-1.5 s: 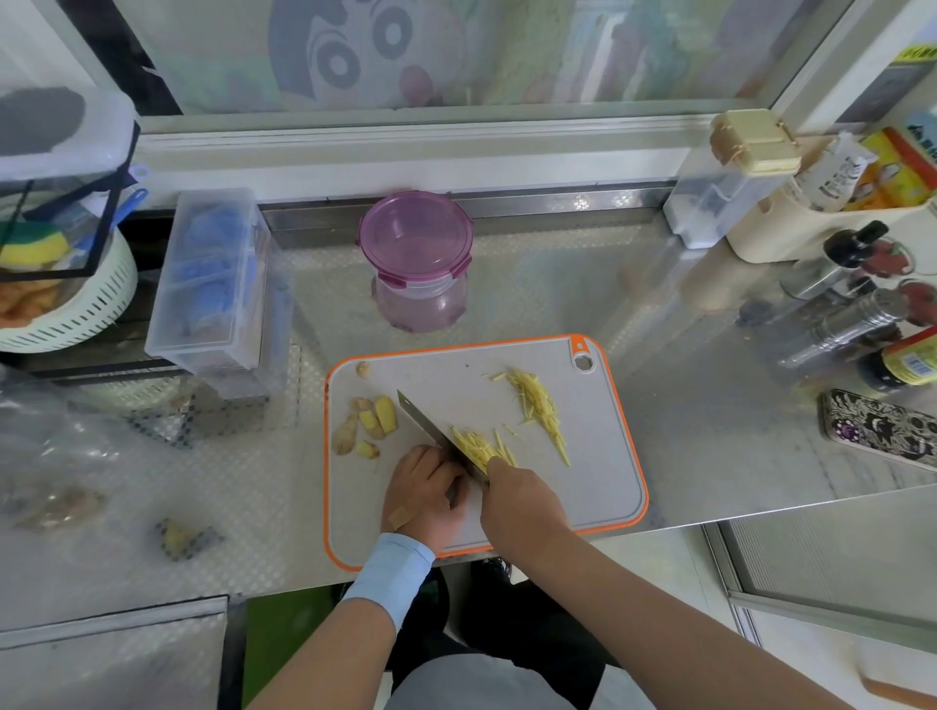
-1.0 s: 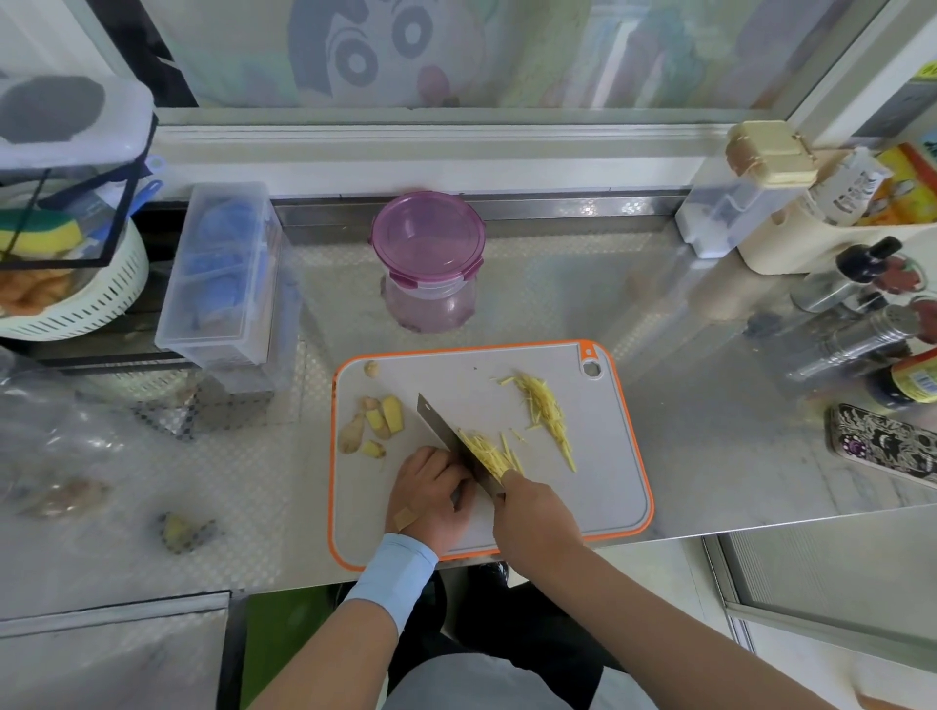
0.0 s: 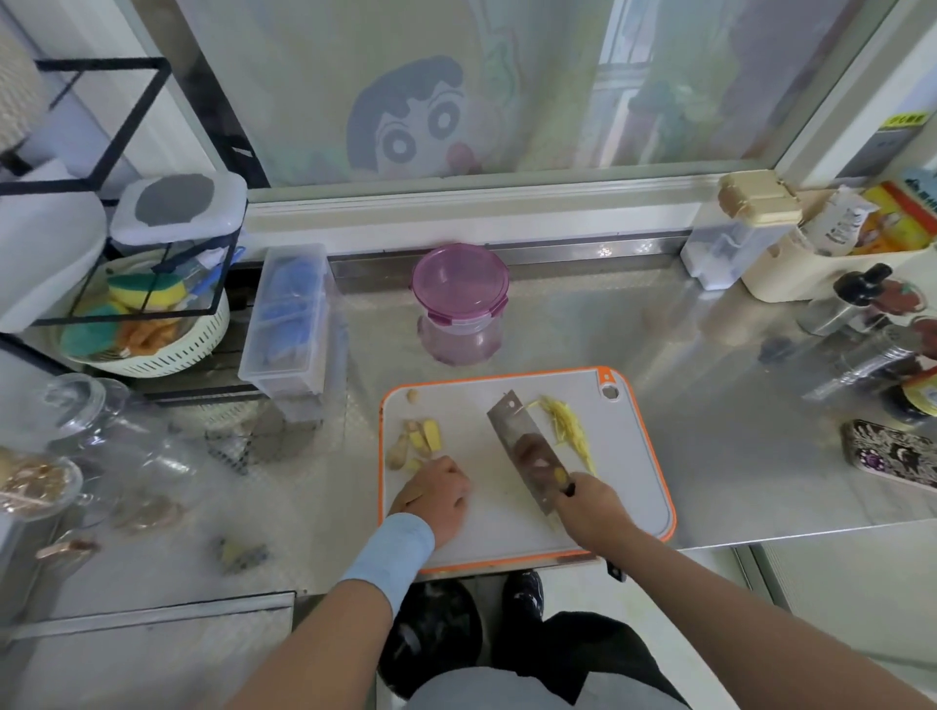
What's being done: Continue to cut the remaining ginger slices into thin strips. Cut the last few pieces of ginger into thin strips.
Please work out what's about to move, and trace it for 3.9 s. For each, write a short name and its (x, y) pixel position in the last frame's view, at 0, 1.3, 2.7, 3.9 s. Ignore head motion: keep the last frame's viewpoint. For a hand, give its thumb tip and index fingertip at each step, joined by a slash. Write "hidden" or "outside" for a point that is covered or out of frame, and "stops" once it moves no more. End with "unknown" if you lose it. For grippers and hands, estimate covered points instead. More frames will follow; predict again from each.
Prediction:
steel cleaver with black handle: (530, 452) (558, 435) (567, 439) (599, 383)
bunch of thin ginger strips: (546, 495) (573, 414) (564, 407) (563, 419)
left hand: (459, 489)/(471, 487) (460, 410)/(495, 393) (547, 402)/(537, 393) (519, 404)/(529, 381)
right hand: (553, 492)/(563, 506) (599, 452)/(614, 449) (620, 469)/(636, 448) (628, 401)/(629, 406)

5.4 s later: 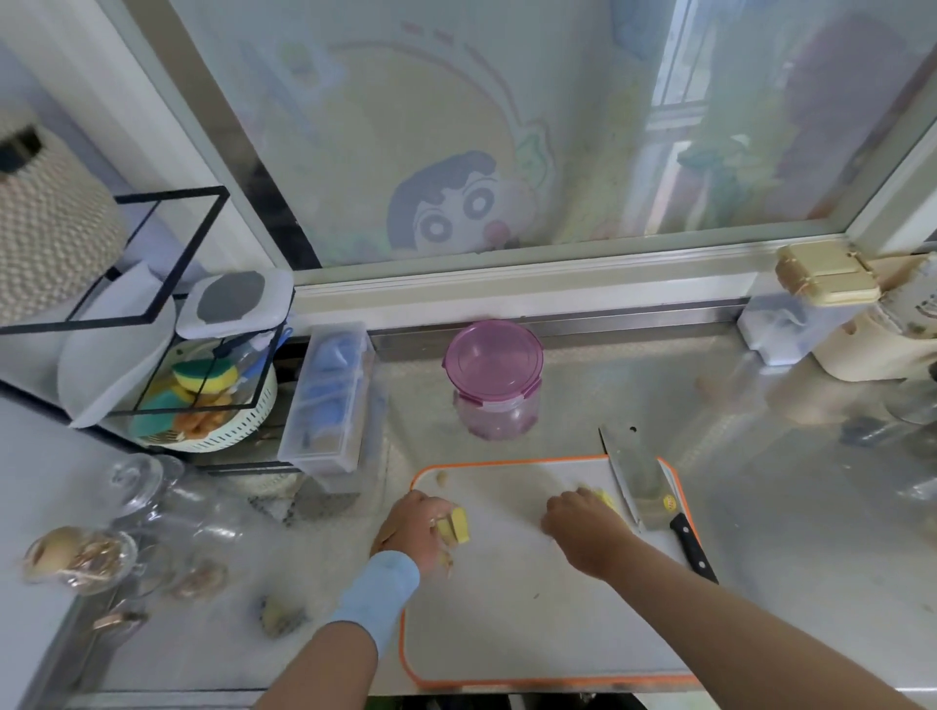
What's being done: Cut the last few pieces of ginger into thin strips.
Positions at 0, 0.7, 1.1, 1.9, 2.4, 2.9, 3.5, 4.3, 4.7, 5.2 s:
stack of yellow ginger slices: (457, 526) (439, 529) (496, 548) (532, 563) hidden hidden (525, 565) (533, 566) (509, 571) (512, 571)
small yellow ginger slice: (442, 527) (442, 527) (442, 527) (442, 527) (442, 527) (427, 540) (510, 521) (533, 554) hidden hidden
left hand: (432, 527)/(456, 507) (425, 525)/(436, 493) (479, 542)/(487, 532) (521, 550)/(530, 530) (422, 526)/(440, 502) (416, 543)/(423, 524) (458, 525)/(470, 529) (532, 572)/(530, 534) (512, 576)/(511, 549) (508, 571)/(514, 544)
right hand: (568, 523)/(550, 527) (467, 534)/(460, 528) (502, 543)/(497, 538) (557, 526)/(549, 533) (479, 527)/(465, 516) (439, 532)/(431, 520) (514, 512)/(507, 513) (551, 560)/(539, 550) (520, 564)/(512, 562) (524, 564)/(532, 565)

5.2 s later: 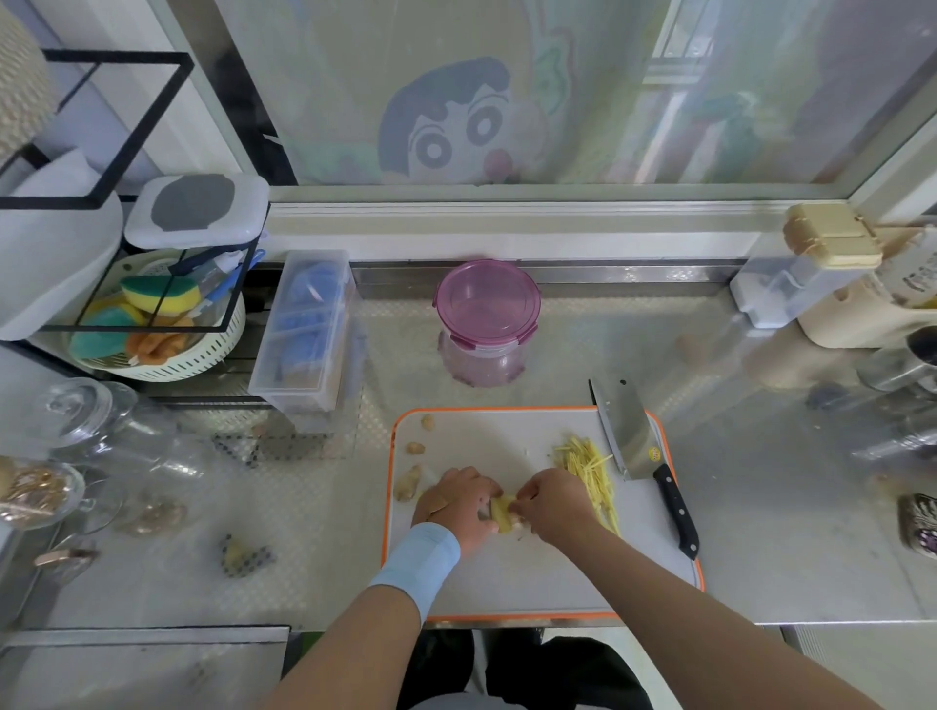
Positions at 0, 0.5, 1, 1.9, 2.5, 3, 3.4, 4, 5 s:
ginger slice with brown skin: (407, 483) (411, 487) (415, 490) (406, 481) (401, 489) (413, 472) (494, 461) (527, 496) (514, 511)
left hand: (496, 514)/(503, 489) (417, 469)/(429, 454) (403, 488)/(408, 472) (391, 477)/(404, 473) (399, 492)/(399, 482) (405, 480)/(404, 470) (472, 463)/(482, 455) (507, 519)/(515, 511) (502, 518)/(508, 513)
right hand: (512, 508)/(521, 509) (485, 476)/(481, 468) (432, 487)/(427, 465) (403, 484)/(414, 475) (412, 488)/(410, 472) (419, 482)/(416, 464) (485, 469)/(504, 478) (527, 504)/(535, 501) (517, 504)/(516, 498)

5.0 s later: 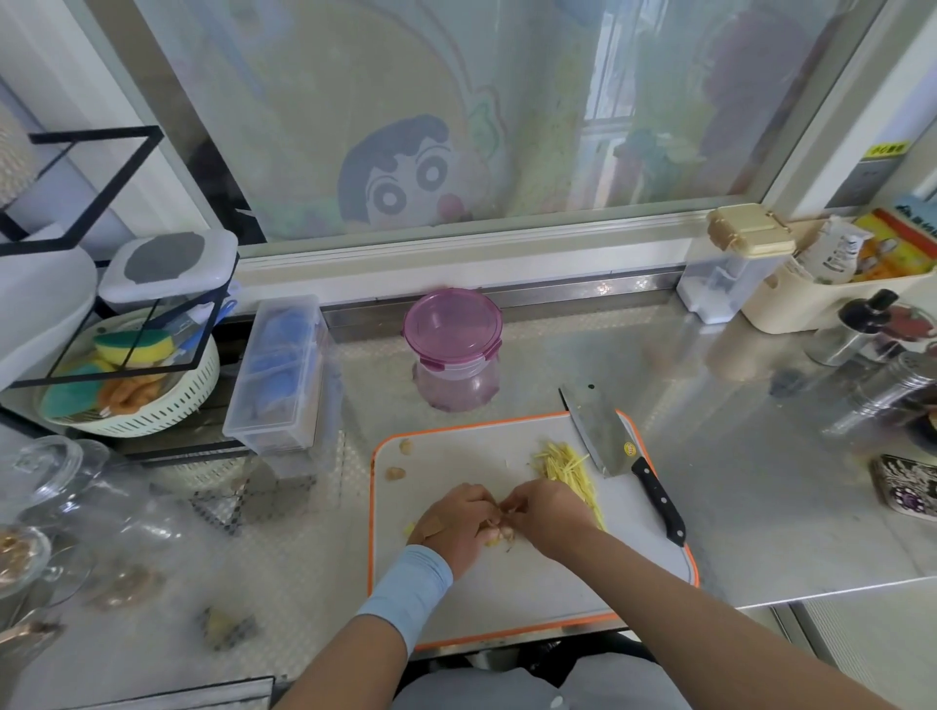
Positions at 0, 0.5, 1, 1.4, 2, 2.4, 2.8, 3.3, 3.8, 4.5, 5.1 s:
steel cleaver with black handle: (603, 435) (600, 433) (598, 411) (514, 476) (502, 508) (506, 509) (491, 496) (487, 492) (486, 493) (491, 494) (496, 502)
left hand: (487, 529)/(493, 523) (495, 515)/(497, 510) (489, 525)/(488, 527) (496, 520)/(509, 525) (506, 522)/(505, 529) (503, 530)/(503, 533) stops
right hand: (500, 511)/(500, 507) (631, 465)/(637, 444) (643, 463)/(636, 443) (560, 533)/(549, 486) (576, 596)/(544, 528) (581, 593)/(544, 536) (565, 572)/(531, 528) (558, 562)/(530, 529) (556, 562)/(530, 530) (557, 555)/(534, 528) (566, 566)/(539, 534)

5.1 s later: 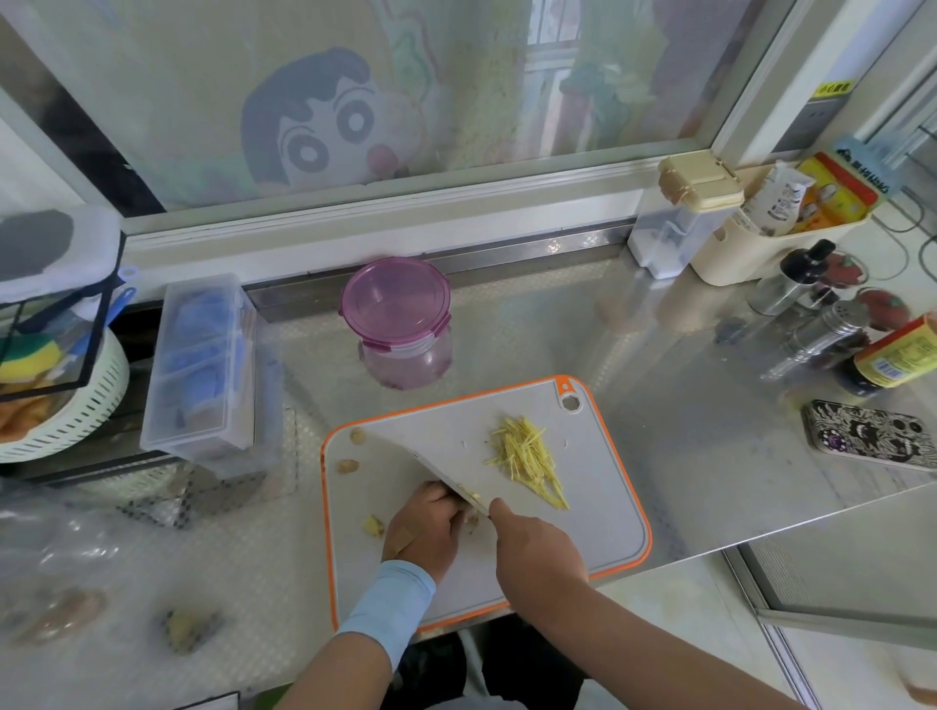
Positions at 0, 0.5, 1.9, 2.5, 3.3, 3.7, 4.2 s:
right hand: (528, 547)/(500, 518) (526, 547)/(501, 518) (517, 535)/(496, 516) (534, 553)/(511, 534) (518, 539)/(498, 516) (521, 540)/(499, 518) (524, 545)/(502, 524)

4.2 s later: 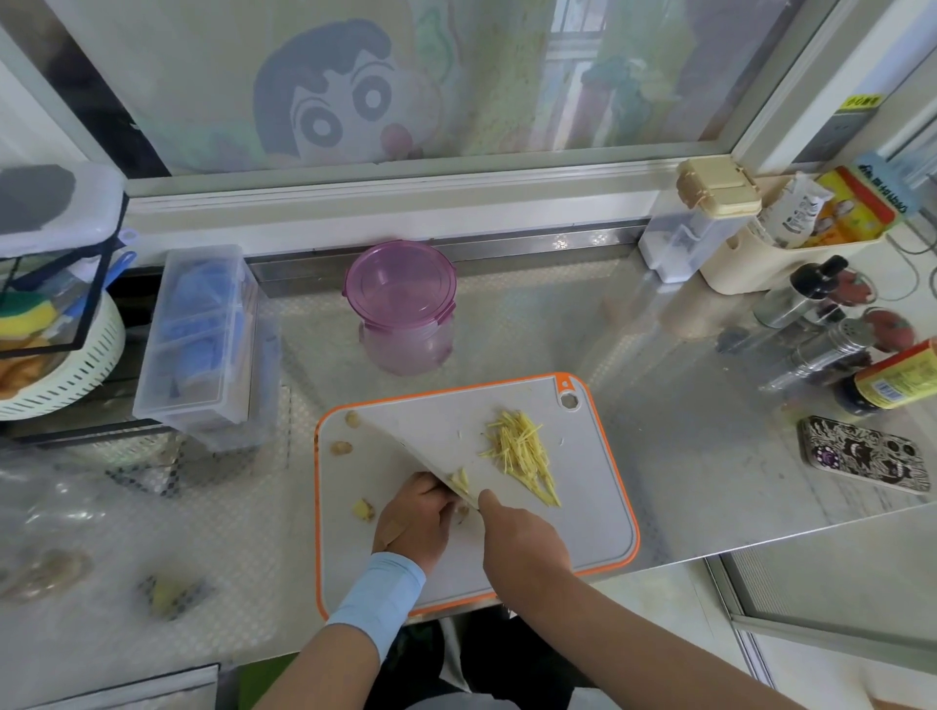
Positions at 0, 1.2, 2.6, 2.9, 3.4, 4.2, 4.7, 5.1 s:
right hand: (513, 539)/(492, 517) (510, 534)/(491, 516) (497, 523)/(481, 506) (518, 543)/(496, 524) (516, 541)/(496, 523) (503, 532)/(487, 514) stops

